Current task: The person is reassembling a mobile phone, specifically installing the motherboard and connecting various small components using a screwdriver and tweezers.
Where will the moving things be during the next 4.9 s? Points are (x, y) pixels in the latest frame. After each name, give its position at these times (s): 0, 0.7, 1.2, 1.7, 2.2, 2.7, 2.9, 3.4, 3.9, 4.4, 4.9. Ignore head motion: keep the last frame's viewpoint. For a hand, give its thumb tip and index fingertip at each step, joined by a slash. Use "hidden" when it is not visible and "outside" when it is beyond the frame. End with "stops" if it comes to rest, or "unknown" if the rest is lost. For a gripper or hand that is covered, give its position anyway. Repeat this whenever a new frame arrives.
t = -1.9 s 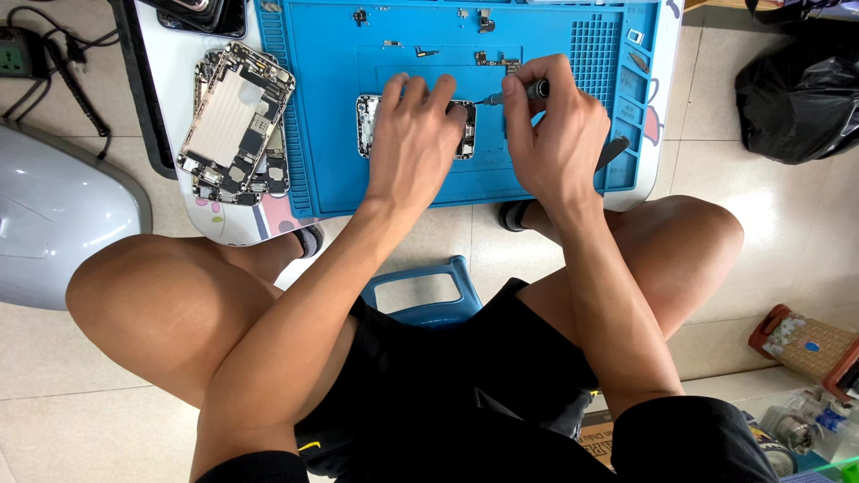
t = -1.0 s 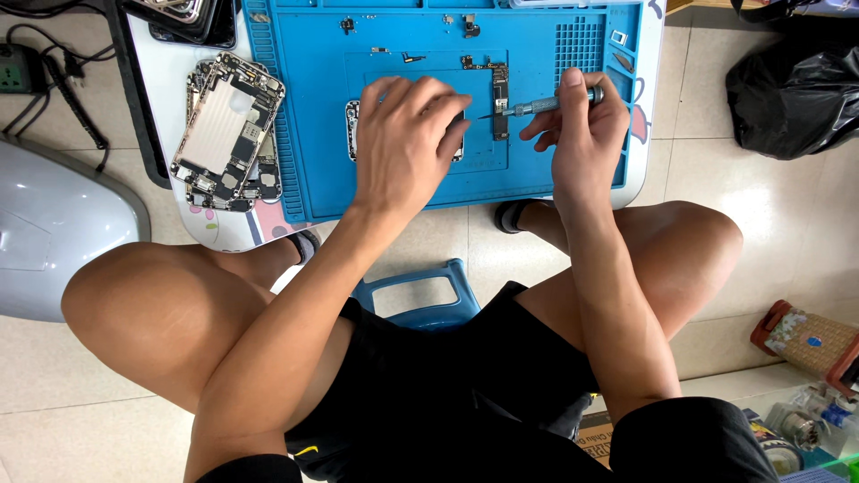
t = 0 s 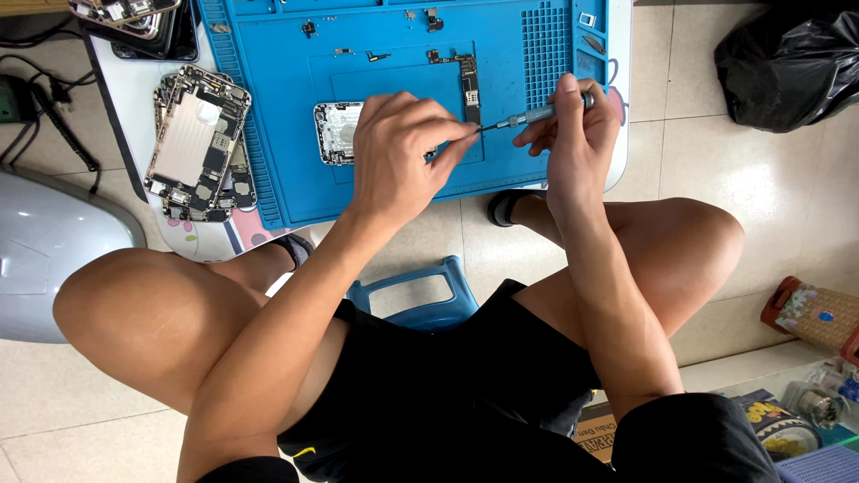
blue-grey precision screwdriver: (540, 114) (513, 161) (497, 163) (496, 168) (515, 159) (503, 154) (500, 155) (487, 156) (475, 162) (503, 153) (509, 155)
left hand: (481, 136)/(474, 129) (468, 136)/(473, 138) (464, 134)/(458, 145) (462, 141)/(445, 158) (448, 135)/(435, 144) (415, 119)/(409, 116) (393, 110)/(405, 112) (406, 114)/(407, 118) (423, 128)/(410, 117) (426, 132)/(411, 119) (426, 130)/(409, 112)
right hand: (570, 80)/(549, 107) (470, 145)/(478, 143) (472, 148)/(470, 147) (474, 165)/(478, 166) (500, 156)/(495, 158) (494, 147)/(500, 150) (490, 150)/(493, 149) (470, 152)/(478, 154) (468, 153)/(476, 151) (494, 148)/(508, 148) (502, 154)/(501, 154)

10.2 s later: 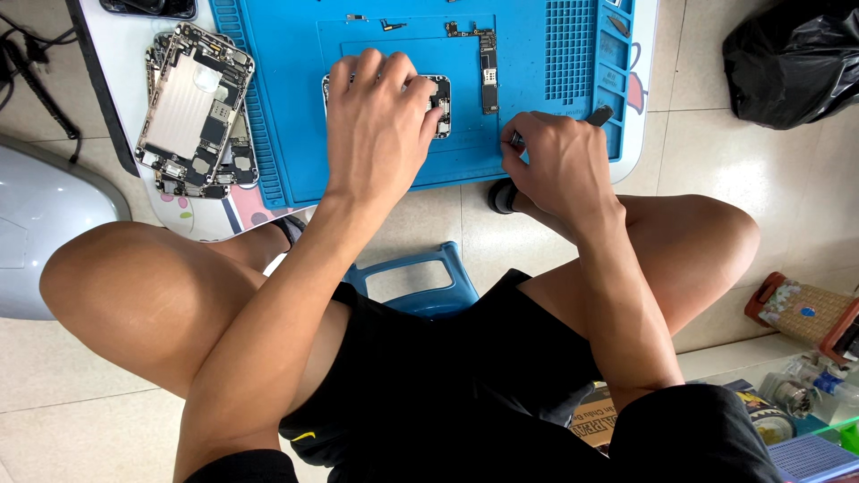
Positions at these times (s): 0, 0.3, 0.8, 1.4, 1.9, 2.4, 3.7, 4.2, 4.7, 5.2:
blue-grey precision screwdriver: (517, 141) (518, 141) (541, 111) hidden hidden hidden hidden hidden hidden hidden
small black phone speaker module: (439, 87) (439, 87) (439, 87) (439, 87) (439, 87) (439, 87) (424, 86) (423, 85) (421, 85) (429, 89)
left hand: (443, 110)/(420, 95) (439, 106)/(417, 87) (411, 97)/(407, 81) (399, 90)/(406, 98) (380, 87)/(393, 99) (380, 90)/(391, 104) (417, 72)/(409, 71) (413, 70)/(406, 75) (401, 91)/(414, 68) (416, 87)/(413, 70)
right hand: (513, 137)/(512, 141) (512, 140)/(511, 139) (519, 106)/(519, 106) (434, 110)/(441, 100) (434, 102)/(437, 89) (433, 109)/(438, 91) (420, 84)/(439, 93) (422, 85)/(436, 94) (420, 86)/(435, 97) (431, 97)/(431, 86)

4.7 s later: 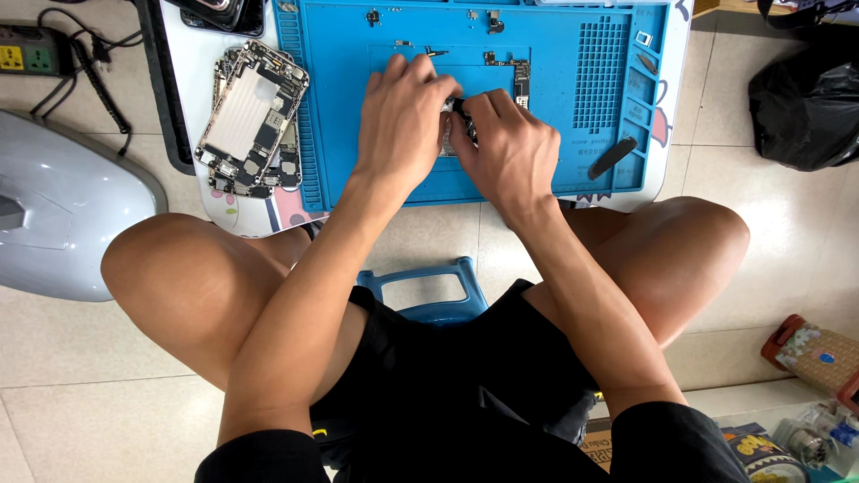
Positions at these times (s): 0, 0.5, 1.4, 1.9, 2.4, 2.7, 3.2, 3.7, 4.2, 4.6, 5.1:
blue-grey precision screwdriver: hidden hidden (541, 105) (537, 139) (591, 141) (591, 162) (605, 168) (600, 173) (596, 159) (569, 147) (560, 146)
small black phone speaker module: (458, 106) (464, 111) (505, 83) (504, 102) (516, 121) (527, 150) (542, 155) (538, 154) (533, 155) (522, 155) (520, 154)
left hand: (439, 110)/(453, 90) (453, 108)/(452, 92) (457, 122)/(456, 89) (509, 114)/(515, 117) (503, 109)/(512, 134) (526, 134)/(525, 159) (538, 170)/(547, 158) (530, 159)/(538, 156) (525, 151)/(533, 139) (501, 157)/(496, 142) (511, 154)/(496, 155)
right hand: (459, 108)/(472, 118) (468, 118)/(469, 108) (509, 90)/(507, 91) (514, 105)/(510, 109) (542, 113)/(536, 105) (531, 154)/(529, 127) (548, 153)/(548, 150) (548, 153)/(545, 154) (546, 146)/(542, 143) (532, 144)/(530, 139) (532, 142)/(527, 137)

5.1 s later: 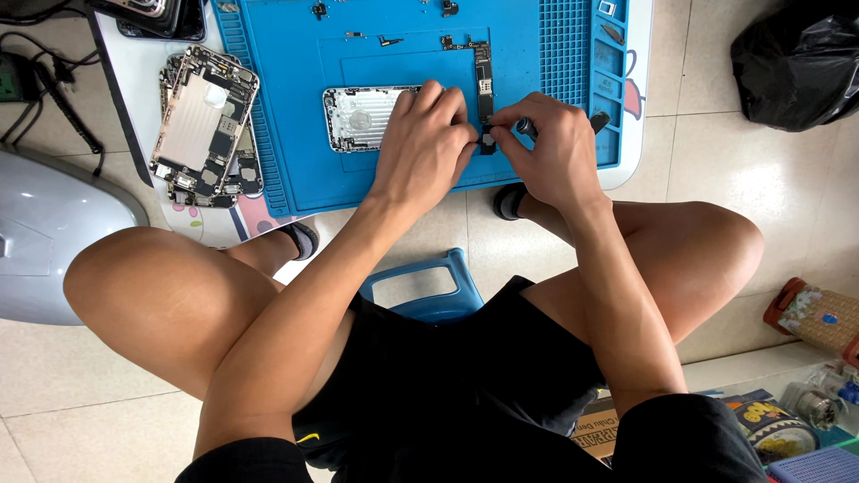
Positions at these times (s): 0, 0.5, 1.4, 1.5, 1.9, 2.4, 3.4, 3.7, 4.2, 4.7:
blue-grey precision screwdriver: (526, 127) (517, 132) (571, 116) (560, 123) (518, 110) (496, 100) (534, 108) (543, 110) (531, 119) (540, 118)
left hand: (477, 140)/(463, 142) (471, 133)/(458, 148) (475, 139)/(465, 141) (475, 141)/(465, 140) (477, 140)/(463, 141) (469, 130)/(458, 141) stops
right hand: (498, 126)/(492, 121) (494, 129)/(492, 122) (583, 90)/(560, 108) (573, 92)/(548, 115) (498, 89)/(511, 109) (465, 90)/(496, 107) (528, 70)/(543, 112) (543, 70)/(544, 107) (533, 82)/(531, 112) (551, 84)/(540, 112)

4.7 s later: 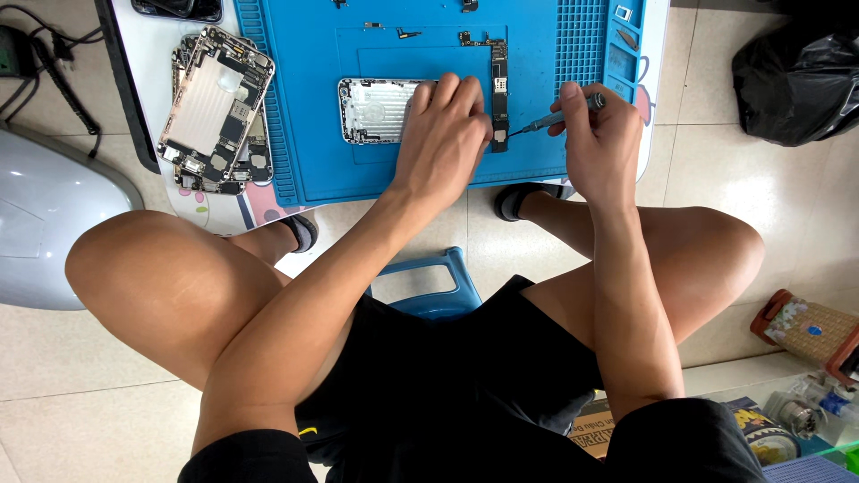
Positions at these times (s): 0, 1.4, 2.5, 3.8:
blue-grey precision screwdriver: (554, 118) (560, 116) (550, 169) (559, 146)
small black phone speaker module: (499, 136) (494, 151) (518, 130) (521, 133)
left hand: (484, 127)/(473, 137) (482, 131)/(482, 143) (501, 117)/(514, 93) (518, 138)/(510, 131)
right hand: (568, 85)/(553, 112) (579, 82)/(557, 109) (545, 120)/(531, 127) (518, 137)/(525, 134)

